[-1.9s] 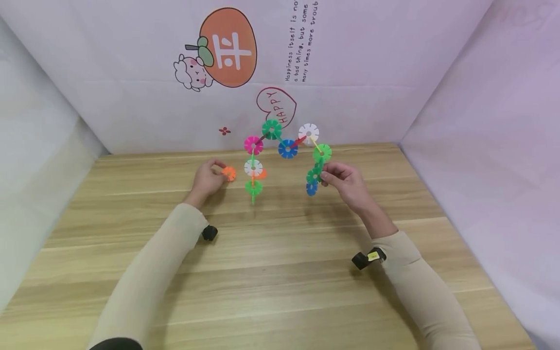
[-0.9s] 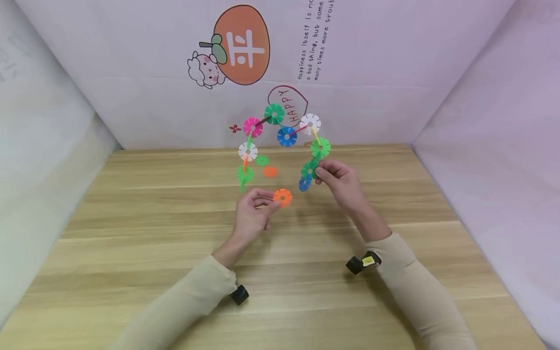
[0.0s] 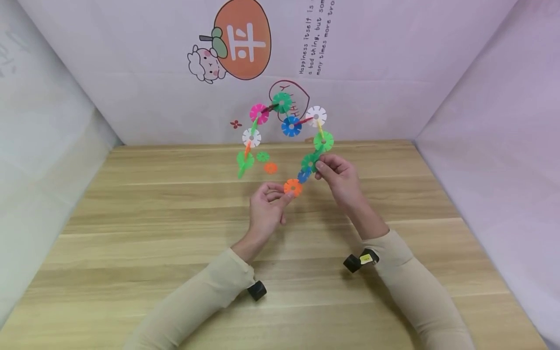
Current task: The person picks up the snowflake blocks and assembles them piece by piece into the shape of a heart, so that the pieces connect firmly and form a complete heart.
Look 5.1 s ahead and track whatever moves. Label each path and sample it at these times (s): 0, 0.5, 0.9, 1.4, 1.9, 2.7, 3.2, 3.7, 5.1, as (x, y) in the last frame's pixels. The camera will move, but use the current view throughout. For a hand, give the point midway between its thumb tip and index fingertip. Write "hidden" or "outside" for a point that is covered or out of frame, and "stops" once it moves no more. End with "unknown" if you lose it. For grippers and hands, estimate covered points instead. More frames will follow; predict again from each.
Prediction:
multicolored snowflake block heart assembly: (291, 126) (293, 125) (289, 129) (289, 128) (286, 128) (283, 130) (295, 125) (315, 122) (306, 126)
orange snowflake block: (293, 188) (291, 186) (289, 187) (289, 188) (293, 185) (297, 184) (308, 180) (328, 175) (322, 178)
orange snowflake block: (270, 167) (270, 167) (270, 167) (270, 167) (270, 167) (270, 167) (270, 167) (270, 167) (258, 177)
left hand: (295, 191) (293, 190) (292, 191) (291, 191) (296, 186) (299, 185) (290, 179) (258, 156) (259, 174)
right hand: (321, 164) (319, 165) (319, 166) (317, 168) (318, 165) (310, 186) (319, 181) (338, 176) (333, 179)

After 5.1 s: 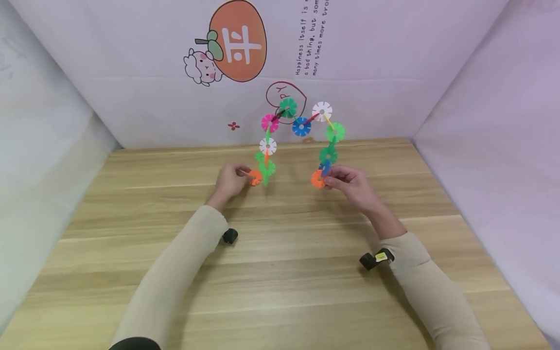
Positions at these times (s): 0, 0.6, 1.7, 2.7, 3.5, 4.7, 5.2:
multicolored snowflake block heart assembly: (302, 126) (286, 122) (289, 122) (294, 120) (296, 120) (306, 137) (306, 136)
orange snowflake block: (319, 179) (303, 176) (295, 172) (297, 172) (304, 175) (329, 187) (328, 185)
orange snowflake block: (255, 178) (249, 180) (288, 185) (290, 184) (297, 187) (328, 197) (328, 197)
left hand: (257, 175) (252, 186) (291, 191) (295, 190) (273, 181) (266, 156) (265, 158)
right hand: (330, 180) (315, 176) (308, 172) (310, 173) (317, 176) (341, 185) (340, 184)

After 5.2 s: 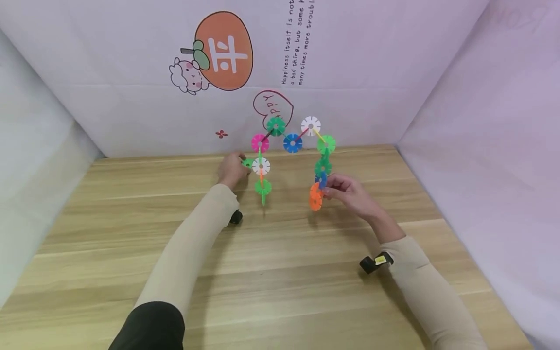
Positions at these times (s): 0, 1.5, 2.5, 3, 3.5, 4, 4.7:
multicolored snowflake block heart assembly: (293, 143) (289, 124) (291, 123) (288, 125) (289, 123) (284, 125) (285, 116)
orange snowflake block: (316, 192) (293, 178) (290, 177) (287, 180) (288, 177) (289, 173) (300, 165)
orange snowflake block: (315, 203) (287, 190) (282, 188) (280, 191) (281, 187) (282, 186) (295, 180)
light green snowflake block: (248, 163) (269, 201) (271, 200) (271, 200) (273, 196) (274, 194) (288, 189)
left hand: (253, 165) (271, 207) (273, 207) (273, 207) (276, 203) (277, 201) (243, 170)
right hand: (327, 190) (306, 181) (301, 179) (299, 182) (300, 179) (287, 195) (299, 189)

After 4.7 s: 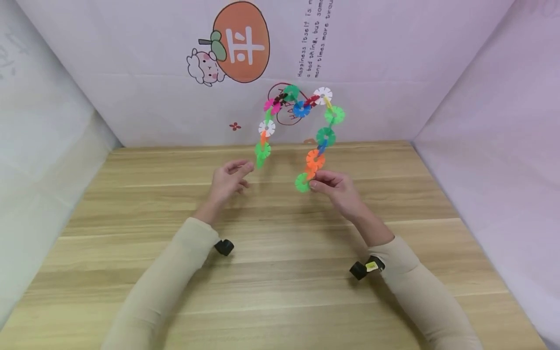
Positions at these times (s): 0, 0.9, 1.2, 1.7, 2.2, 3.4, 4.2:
multicolored snowflake block heart assembly: (301, 109) (286, 114) (280, 111) (282, 110) (278, 112) (273, 108) (270, 116)
orange snowflake block: (315, 159) (308, 162) (302, 161) (299, 162) (300, 160) (297, 155) (291, 163)
orange snowflake block: (310, 174) (304, 176) (298, 174) (294, 175) (295, 173) (291, 169) (285, 178)
light green snowflake block: (303, 183) (298, 185) (293, 183) (286, 184) (287, 182) (283, 177) (278, 184)
left hand: (257, 164) (276, 176) (280, 172) (282, 170) (284, 168) (278, 165) (263, 166)
right hand: (314, 183) (312, 185) (305, 182) (299, 184) (300, 181) (296, 180) (290, 187)

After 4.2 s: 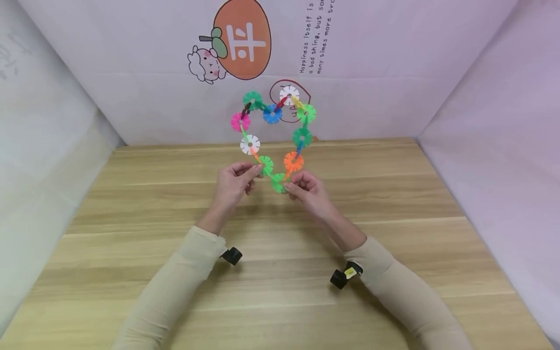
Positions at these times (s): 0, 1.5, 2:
multicolored snowflake block heart assembly: (272, 114) (272, 140) (275, 162)
orange snowflake block: (293, 161) (286, 183) (287, 198)
orange snowflake block: (287, 176) (279, 195) (281, 207)
light green snowflake block: (280, 183) (272, 202) (274, 214)
left hand: (265, 165) (248, 163) (252, 182)
right hand: (293, 185) (307, 164) (306, 182)

